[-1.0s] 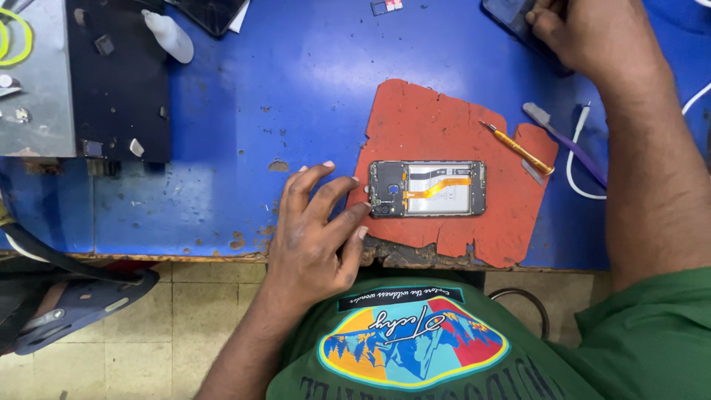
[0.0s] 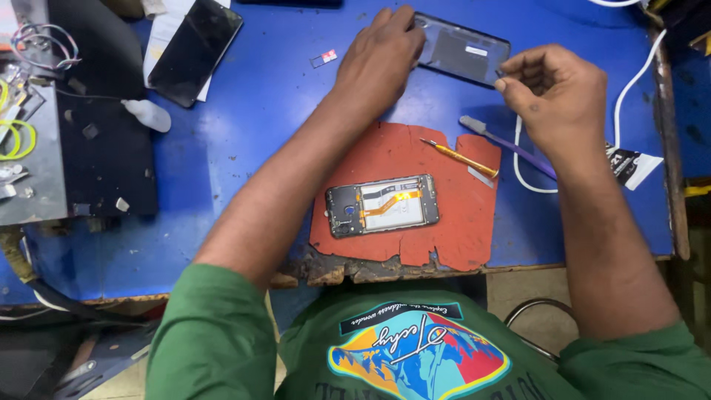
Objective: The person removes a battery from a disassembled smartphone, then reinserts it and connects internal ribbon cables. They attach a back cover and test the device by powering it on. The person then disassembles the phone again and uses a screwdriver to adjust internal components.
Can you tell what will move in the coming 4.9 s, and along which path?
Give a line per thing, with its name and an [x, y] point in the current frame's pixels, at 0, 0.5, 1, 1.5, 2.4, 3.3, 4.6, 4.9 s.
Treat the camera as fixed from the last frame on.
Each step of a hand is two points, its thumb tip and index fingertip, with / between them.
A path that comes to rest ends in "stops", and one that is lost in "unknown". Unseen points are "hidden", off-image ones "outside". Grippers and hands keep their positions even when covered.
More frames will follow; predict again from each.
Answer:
dark phone back cover: [458, 50] [412, 76] [411, 86] [434, 82] [444, 92] [434, 97] [415, 92] [407, 86]
metal tweezers: hidden [558, 129] [558, 129] [558, 129] [558, 129] [560, 72] [454, 65] [450, 85]
left hand: [413, 56]/[415, 50] [383, 96]/[389, 83] [379, 99]/[389, 94] [387, 92]/[395, 90] [398, 112]/[400, 105] [389, 111]/[394, 104] [389, 99]/[387, 84] [392, 83]/[383, 72]
right hand: [504, 82]/[509, 67] [414, 57]/[419, 37] [419, 63]/[421, 41] [421, 53]/[434, 33] [516, 184]/[521, 174] [580, 63]/[585, 58] [431, 68]/[437, 61] [417, 86]/[429, 78]

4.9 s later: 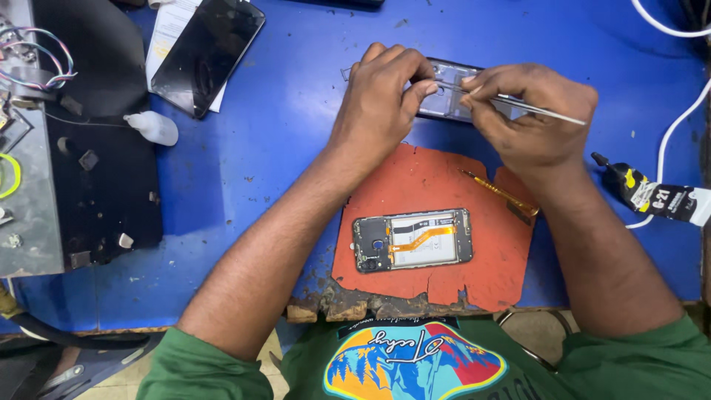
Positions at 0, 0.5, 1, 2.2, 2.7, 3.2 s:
dark phone back cover: [453, 92] [463, 93] [461, 94] [466, 102] stops
metal tweezers: [511, 102] [526, 84] [523, 84] [525, 55] [531, 63] [521, 75]
left hand: [436, 87]/[427, 73] [435, 93]/[431, 82] [435, 95]/[432, 83] [431, 117]/[436, 73] stops
right hand: [469, 97]/[488, 92] [480, 91]/[512, 72] [476, 89]/[507, 74] [483, 66]/[502, 57] [484, 84]/[513, 57] [481, 97]/[513, 70]

